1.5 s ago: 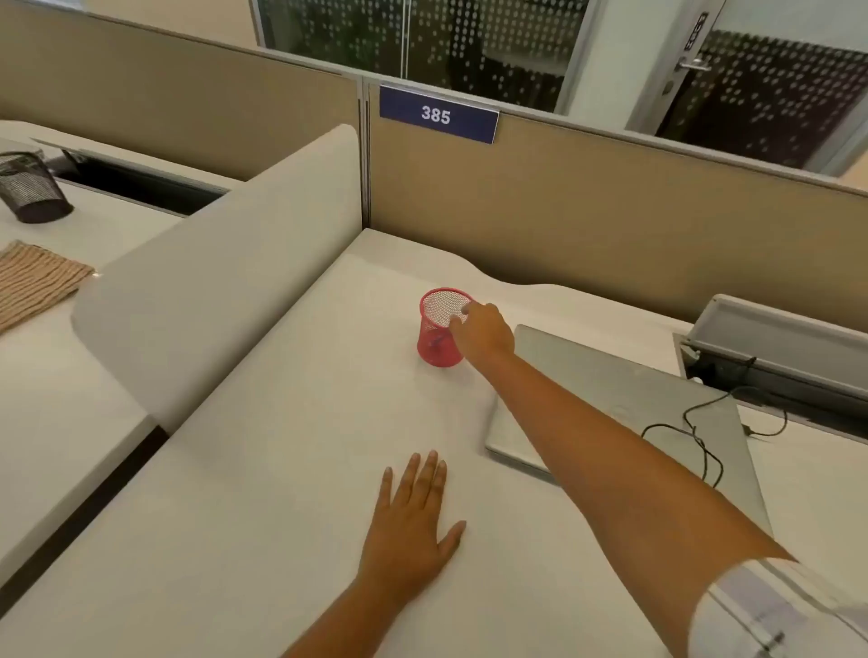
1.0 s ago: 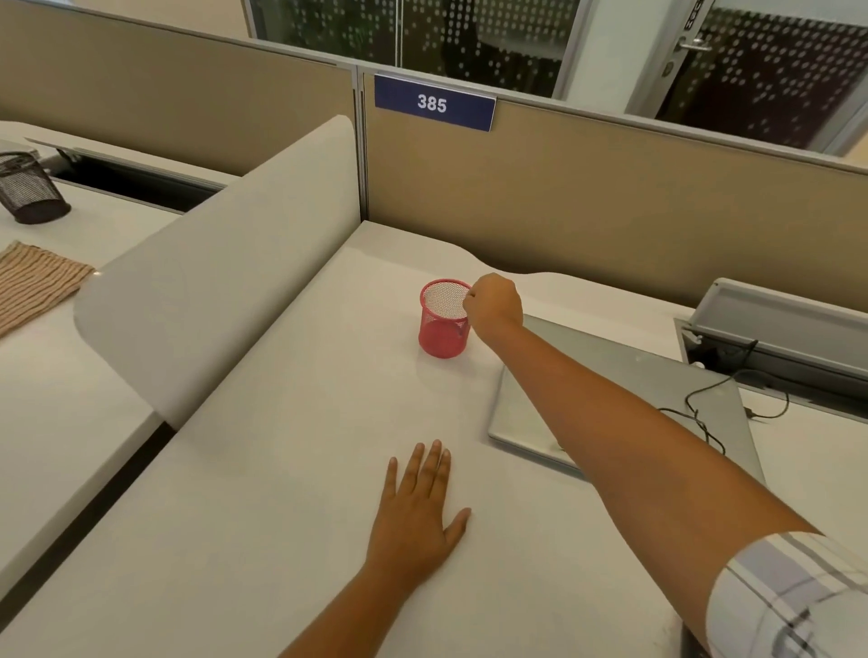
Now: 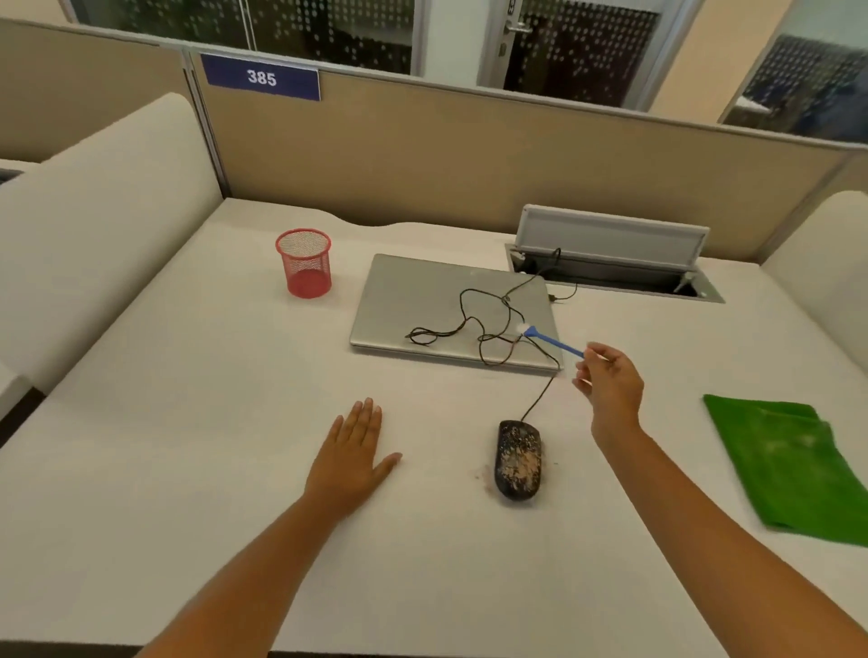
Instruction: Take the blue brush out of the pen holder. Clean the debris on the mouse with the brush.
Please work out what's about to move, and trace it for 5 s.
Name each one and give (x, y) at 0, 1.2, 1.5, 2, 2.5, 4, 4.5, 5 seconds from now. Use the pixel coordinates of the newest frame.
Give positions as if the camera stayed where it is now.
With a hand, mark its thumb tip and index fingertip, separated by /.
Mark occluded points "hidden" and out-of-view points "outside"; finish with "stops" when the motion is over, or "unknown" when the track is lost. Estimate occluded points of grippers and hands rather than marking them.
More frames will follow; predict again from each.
small blue brush: (560, 345) (630, 461) (625, 459) (623, 458) (621, 458) (625, 475) (606, 464) (526, 485)
black wired mouse: (518, 460) (518, 460) (520, 460) (522, 458) (524, 458) (469, 475) (410, 512) (376, 562)
left hand: (395, 450)/(372, 402) (520, 512)/(513, 413) (523, 507)/(509, 409) (526, 503)/(514, 408) (530, 502)/(522, 410) (483, 532)/(462, 413) (422, 585)/(389, 444) (379, 647)/(361, 483)
right hand: (588, 351)/(587, 345) (663, 482)/(658, 475) (651, 481)/(652, 472) (639, 479)/(642, 479) (638, 481)/(643, 479) (639, 497)/(643, 498) (620, 493)/(615, 495) (553, 510)/(549, 512)

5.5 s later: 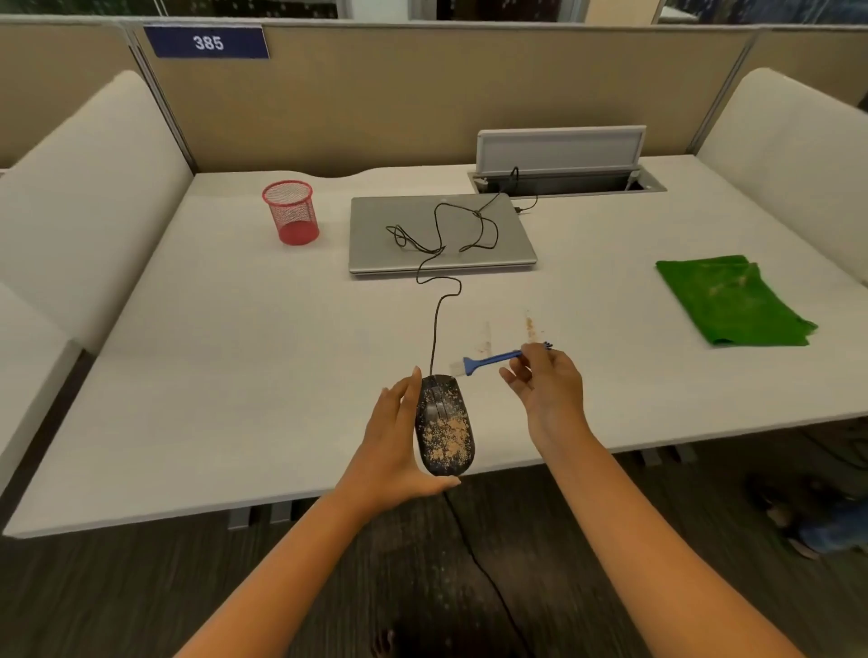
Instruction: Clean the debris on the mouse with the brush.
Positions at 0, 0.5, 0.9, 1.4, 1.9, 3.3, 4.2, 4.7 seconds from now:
small blue brush: (499, 358) (508, 361) (526, 365) (546, 375) (560, 376) (587, 400) (589, 409) (602, 410)
black wired mouse: (445, 425) (482, 433) (486, 438) (489, 439) (503, 449) (530, 462) (536, 459) (538, 462)
left hand: (465, 479)/(420, 366) (503, 489)/(458, 372) (509, 497)/(465, 379) (511, 501)/(465, 378) (526, 512)/(481, 388) (551, 525)/(512, 400) (554, 520)/(515, 397) (561, 523)/(517, 399)
right hand: (523, 342)/(523, 345) (522, 341)/(533, 348) (542, 346)/(553, 353) (561, 355)/(564, 362) (576, 358)/(578, 365) (603, 384)/(609, 393) (604, 393)/(611, 400) (617, 395)/(625, 402)

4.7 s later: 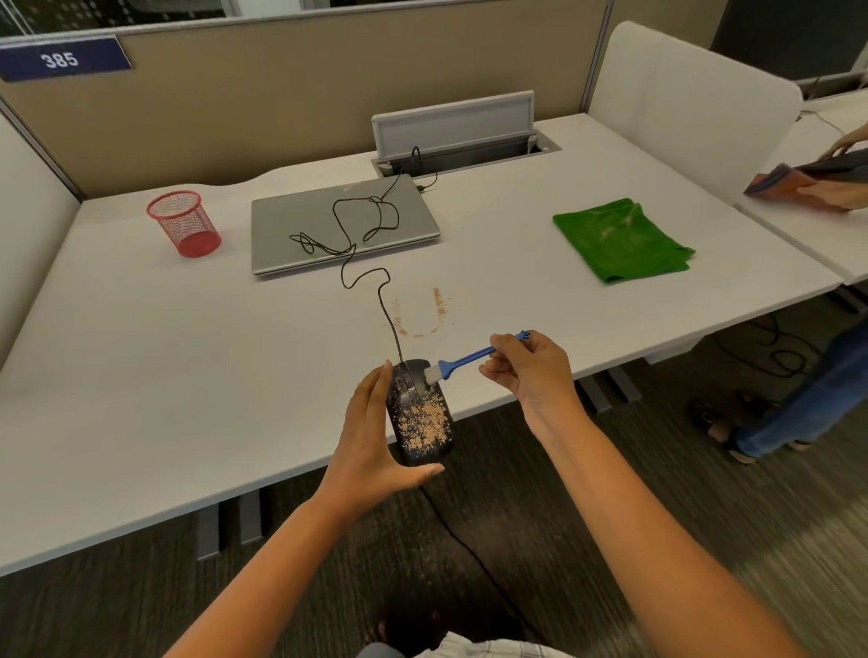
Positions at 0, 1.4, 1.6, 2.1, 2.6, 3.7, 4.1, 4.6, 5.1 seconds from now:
small blue brush: (477, 354) (469, 360) (480, 358) (473, 359) (474, 363) (482, 371) (491, 367) (493, 369) (493, 379)
right hand: (489, 338)/(495, 342) (481, 343)/(487, 348) (491, 339)/(498, 346) (484, 342)/(491, 348) (486, 345)/(492, 350) (494, 353)/(500, 358) (502, 351)/(508, 355) (505, 353)/(512, 357) (506, 364)/(512, 367)

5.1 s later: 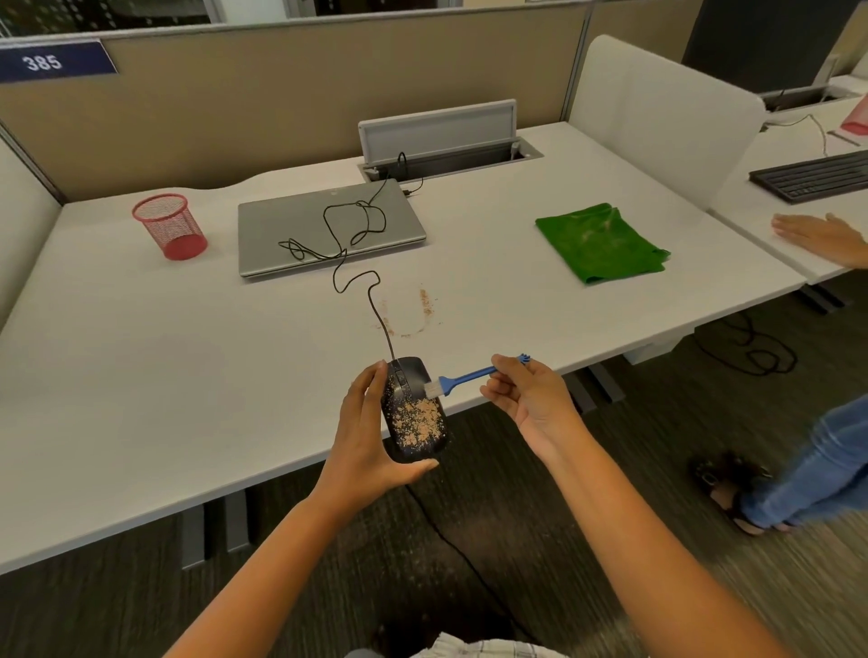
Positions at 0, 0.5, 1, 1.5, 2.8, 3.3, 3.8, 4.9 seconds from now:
small blue brush: (477, 373) (477, 371) (487, 375) (483, 377) (497, 387) (488, 396) (480, 402) (461, 359)
black wired mouse: (414, 408) (407, 406) (409, 399) (403, 395) (414, 385) (416, 383) (413, 385) (408, 393)
left hand: (442, 459)/(387, 359) (434, 458)/(381, 356) (434, 448)/(382, 348) (426, 444)/(376, 346) (437, 432)/(384, 337) (441, 429)/(388, 336) (437, 432)/(386, 337) (432, 443)/(379, 342)
right hand: (490, 358)/(495, 362) (489, 356)/(494, 359) (499, 360)/(504, 363) (497, 363)/(503, 365) (518, 376)/(522, 377) (509, 387)/(506, 379) (501, 393)/(499, 387) (475, 344)/(483, 349)

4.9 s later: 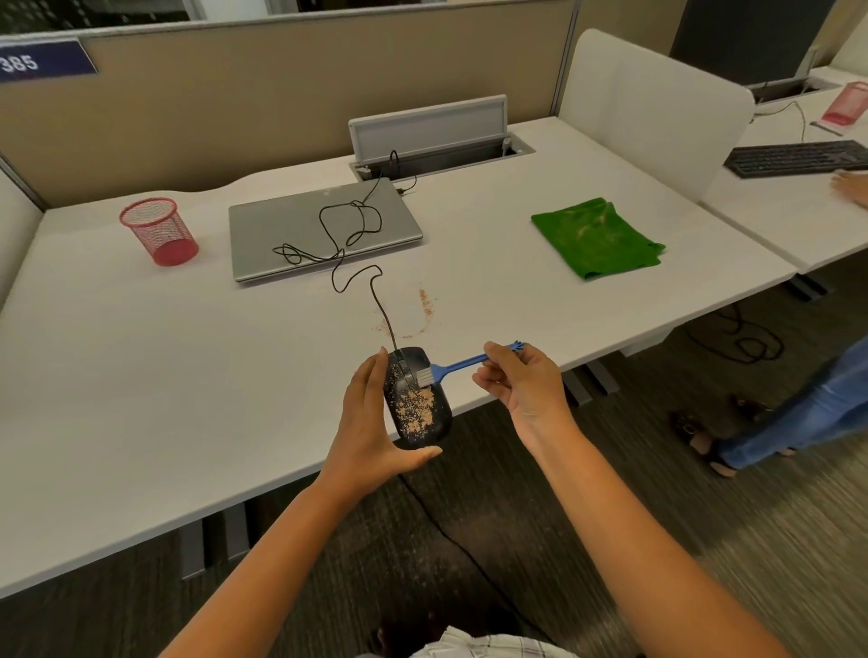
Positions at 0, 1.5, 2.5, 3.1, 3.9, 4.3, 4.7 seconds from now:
small blue brush: (469, 361) (448, 356) (459, 345) (452, 354) (446, 361) (440, 371) (443, 367)
black wired mouse: (418, 397) (425, 411) (433, 409) (437, 413) (435, 412) (433, 410) (427, 408)
left hand: (444, 447)/(386, 347) (453, 463)/(392, 355) (462, 463)/(407, 351) (462, 466)/(414, 352) (459, 465)/(412, 356) (458, 462)/(410, 355) (455, 460)/(404, 354)
right hand: (483, 345)/(491, 351) (460, 337)/(471, 347) (469, 328)/(480, 339) (461, 338)/(476, 351) (452, 342)/(468, 354) (443, 351)/(461, 362) (449, 349)/(467, 361)

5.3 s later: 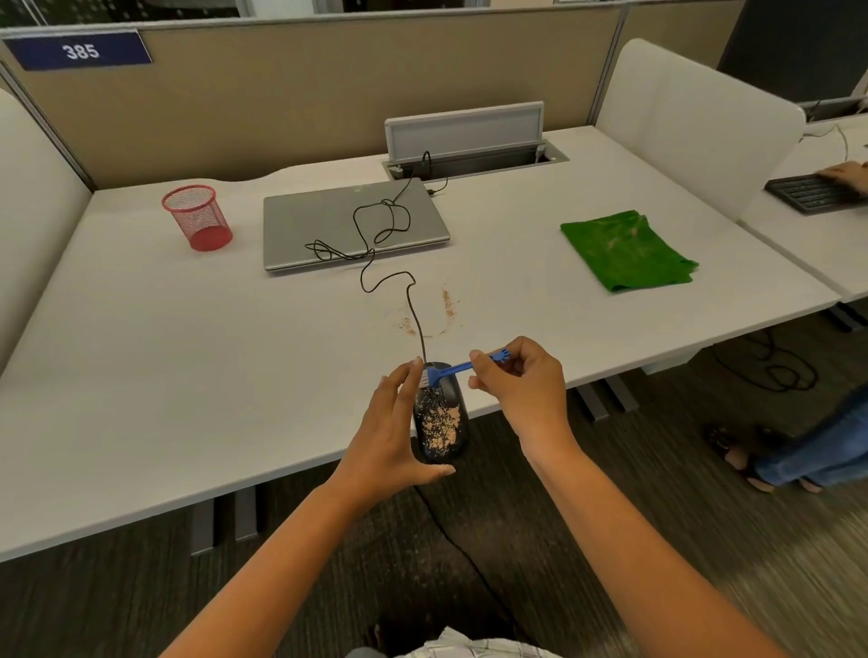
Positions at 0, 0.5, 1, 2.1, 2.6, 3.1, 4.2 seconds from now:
small blue brush: (465, 366) (466, 363) (466, 370) (500, 348) (489, 352) stops
left hand: (461, 468)/(422, 356) (463, 467)/(425, 355) (473, 457)/(430, 346) (480, 461)/(437, 350) (478, 465)/(435, 354) (475, 463)/(435, 350) (475, 453)/(428, 346)
right hand: (470, 352)/(487, 364) (474, 347)/(491, 359) (471, 354)/(486, 363) (512, 334)/(525, 342) (493, 331)/(512, 337) (501, 327)/(517, 335) (496, 333)/(518, 342)

